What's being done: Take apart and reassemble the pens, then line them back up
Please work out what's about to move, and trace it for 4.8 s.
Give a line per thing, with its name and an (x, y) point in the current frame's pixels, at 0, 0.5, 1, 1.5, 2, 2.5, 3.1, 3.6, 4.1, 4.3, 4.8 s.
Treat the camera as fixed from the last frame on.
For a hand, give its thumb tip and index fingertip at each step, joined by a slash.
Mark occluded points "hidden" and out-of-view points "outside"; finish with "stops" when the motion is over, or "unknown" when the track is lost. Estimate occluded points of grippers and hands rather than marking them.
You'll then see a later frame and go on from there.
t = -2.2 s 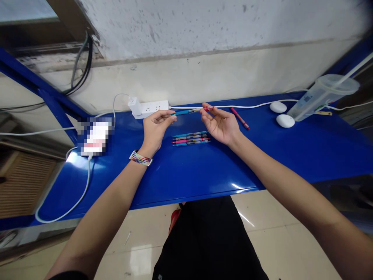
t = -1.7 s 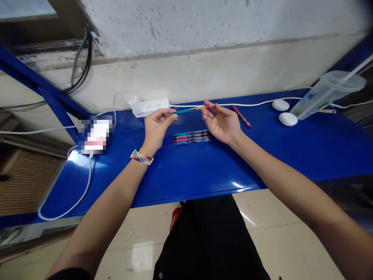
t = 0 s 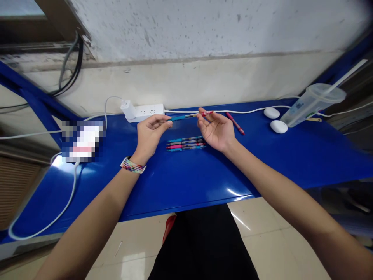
blue-grip pen with red top: (189, 116) (189, 117) (188, 117) (186, 117) (187, 131) (188, 137) (187, 138) (187, 140) (184, 140) stops
blue pen with blue top: (186, 148) (186, 148) (186, 148) (186, 148) (186, 148) (186, 148) (186, 148) (186, 148) (186, 148) (184, 156) (185, 157)
left hand: (173, 124)/(170, 119) (171, 124)/(169, 119) (172, 124)/(169, 120) (170, 123)/(167, 119) (174, 135)/(177, 134) (174, 138)/(177, 138) stops
right hand: (209, 113)/(200, 109) (207, 116)/(200, 111) (207, 116)/(201, 112) (202, 114)/(197, 113) (201, 132)/(194, 131) (199, 134)/(195, 136) (199, 135)/(195, 137) (199, 136)/(197, 139) (187, 150)/(187, 153) (186, 154)/(188, 158) (188, 157)/(190, 159)

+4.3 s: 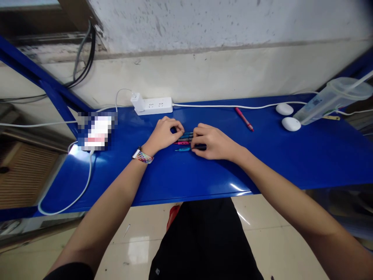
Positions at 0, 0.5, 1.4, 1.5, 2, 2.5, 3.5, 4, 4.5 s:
blue pen with blue top: (192, 149) (193, 150) (196, 116) (195, 117) (193, 119) (196, 116) (198, 108) stops
left hand: (182, 132)/(184, 134) (182, 129)/(183, 132) (184, 120)/(184, 117) (183, 120)/(184, 117) (179, 112)/(178, 129) (183, 116)/(179, 122) (174, 113)/(172, 110) stops
right hand: (193, 148)/(194, 151) (194, 150)/(197, 152) (210, 114)/(209, 114) (209, 116)/(208, 114) (207, 119)/(208, 116) (209, 115)/(211, 113) (222, 108)/(223, 107) (221, 109)/(221, 104) (221, 107)/(222, 104)

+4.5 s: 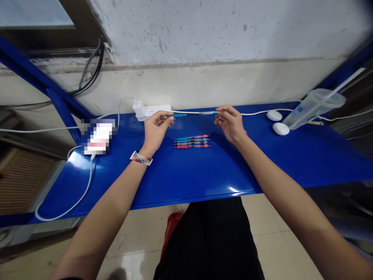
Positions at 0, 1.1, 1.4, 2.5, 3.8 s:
left hand: (173, 119)/(173, 115) (174, 118)/(173, 114) (174, 119)/(173, 115) (182, 122)/(183, 117) (183, 123)/(182, 119)
right hand: (217, 114)/(218, 111) (218, 114)/(219, 110) (218, 113)/(219, 111) (207, 120)/(208, 117) (210, 116)/(204, 113)

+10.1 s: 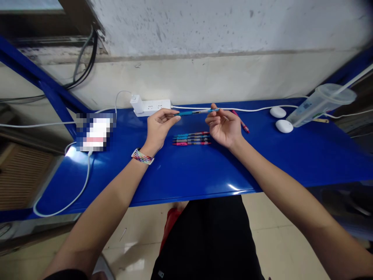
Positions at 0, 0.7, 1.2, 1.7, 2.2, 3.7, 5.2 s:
blue pen with blue top: (197, 112) (197, 112) (194, 122) (193, 131) stops
pink pen with clear barrel: (192, 143) (192, 143) (192, 143) (192, 143) (192, 143) (192, 143) (193, 119)
left hand: (182, 118)/(178, 113) (182, 118)/(178, 114) (182, 125)/(183, 122) (182, 130)/(184, 131) (182, 129)/(185, 130) (182, 118)/(185, 124) (185, 121)/(186, 122)
right hand: (216, 110)/(209, 111) (219, 104)/(207, 108) (205, 122)/(202, 123) (205, 130)/(200, 131) (204, 130)/(200, 131) (191, 141)/(193, 146) (205, 116)/(206, 120)

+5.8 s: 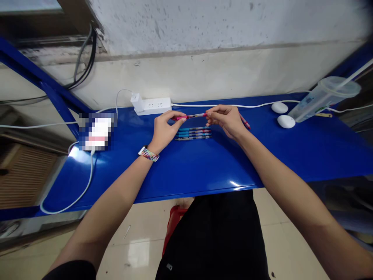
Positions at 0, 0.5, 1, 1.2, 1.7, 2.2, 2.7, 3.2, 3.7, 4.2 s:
pink pen with clear barrel: (193, 116) (191, 117) (192, 115) (193, 114) (190, 113) (195, 107) (195, 106) (196, 106) (196, 106) (190, 113)
left hand: (184, 119)/(186, 117) (178, 108)/(178, 128) (179, 110)/(181, 120) (186, 117)/(183, 116) (172, 103)/(170, 127) (174, 111)/(174, 109) (172, 107)/(172, 111) (171, 106)/(171, 113) (171, 106)/(171, 112) (173, 105)/(173, 124)
right hand: (205, 114)/(208, 114) (203, 117)/(205, 115) (205, 114)/(207, 113) (207, 111)/(209, 111) (207, 110)/(209, 109) (216, 103)/(217, 105) (217, 106)/(218, 103) (218, 105)/(219, 103) (219, 105)/(220, 103) (204, 116)/(206, 112)

